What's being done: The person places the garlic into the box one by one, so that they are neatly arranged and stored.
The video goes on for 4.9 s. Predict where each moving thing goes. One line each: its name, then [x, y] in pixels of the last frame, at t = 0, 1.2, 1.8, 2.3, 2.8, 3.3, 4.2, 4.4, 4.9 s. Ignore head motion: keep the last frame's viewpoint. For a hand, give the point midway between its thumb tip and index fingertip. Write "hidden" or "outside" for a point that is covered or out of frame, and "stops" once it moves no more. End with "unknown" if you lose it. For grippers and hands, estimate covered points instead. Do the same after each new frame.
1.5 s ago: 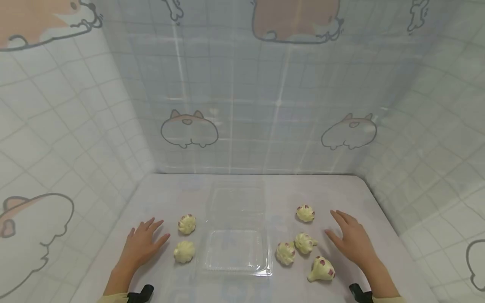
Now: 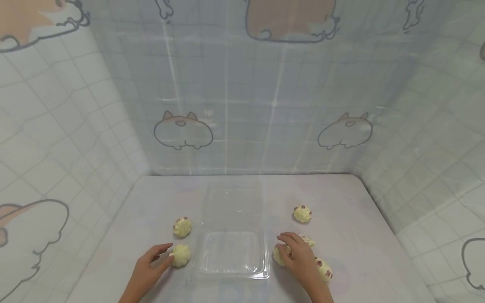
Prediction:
pale garlic bulb: [180, 255] [186, 251] [183, 250] [183, 241] [200, 228] [223, 223] [249, 216] [250, 216] [252, 219]
purple-spotted garlic bulb: [280, 255] [288, 246] [287, 246] [288, 244] stops
clear plastic clamshell box: [233, 233] [233, 233] [232, 230] [233, 224] [233, 222] stops
left hand: [165, 251] [176, 250] [172, 249] [172, 241] [190, 228] [215, 222] [241, 213] [243, 214] [245, 217]
right hand: [271, 244] [256, 244] [256, 239] [256, 231] [256, 229] [256, 227] stops

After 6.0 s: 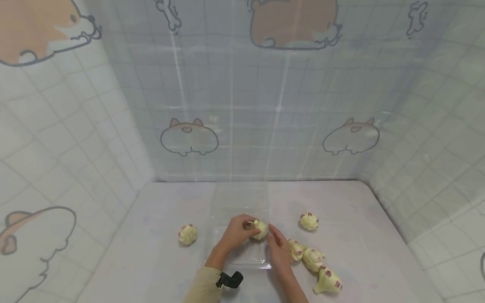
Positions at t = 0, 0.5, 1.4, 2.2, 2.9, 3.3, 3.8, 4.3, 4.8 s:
left hand: [253, 228] [253, 230] [251, 229] [230, 229] [183, 225] [170, 229] [176, 234] [181, 235] [178, 240]

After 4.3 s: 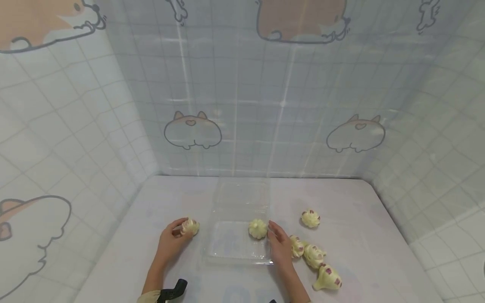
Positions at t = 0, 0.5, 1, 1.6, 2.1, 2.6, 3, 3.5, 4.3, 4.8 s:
purple-spotted garlic bulb: [190, 227] [186, 230] [185, 239] [186, 236] [192, 235] [211, 237] [222, 238] [231, 238] [245, 242] [251, 243]
left hand: [182, 229] [179, 234] [176, 233] [174, 230] [182, 229] [203, 232] [215, 233] [225, 234] [240, 238] [245, 239]

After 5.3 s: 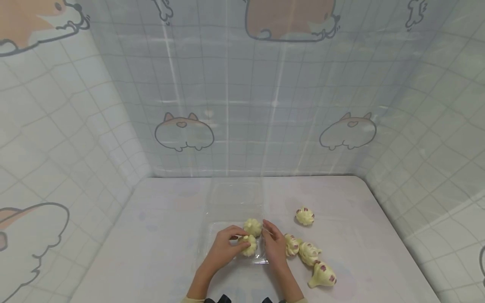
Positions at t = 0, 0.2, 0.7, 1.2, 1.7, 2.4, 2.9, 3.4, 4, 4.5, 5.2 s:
left hand: [244, 242] [245, 243] [248, 244] [250, 245] [249, 245] [249, 246] [250, 246] [247, 239] [224, 227] [204, 226] [197, 230]

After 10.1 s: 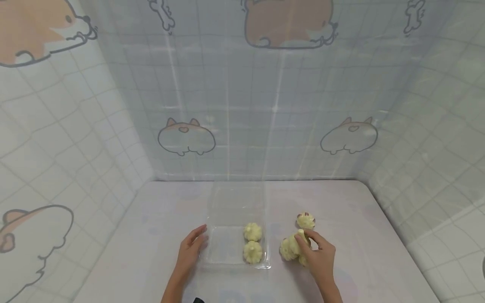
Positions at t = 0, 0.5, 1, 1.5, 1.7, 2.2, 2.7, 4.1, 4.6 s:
long-stemmed garlic bulb: [299, 242] [274, 236] [256, 236] [244, 229] [238, 226] [234, 225] [233, 225] [235, 229] [235, 229]
right hand: [293, 237] [269, 230] [251, 231] [237, 224] [231, 222] [226, 220] [225, 221] [227, 224] [227, 225]

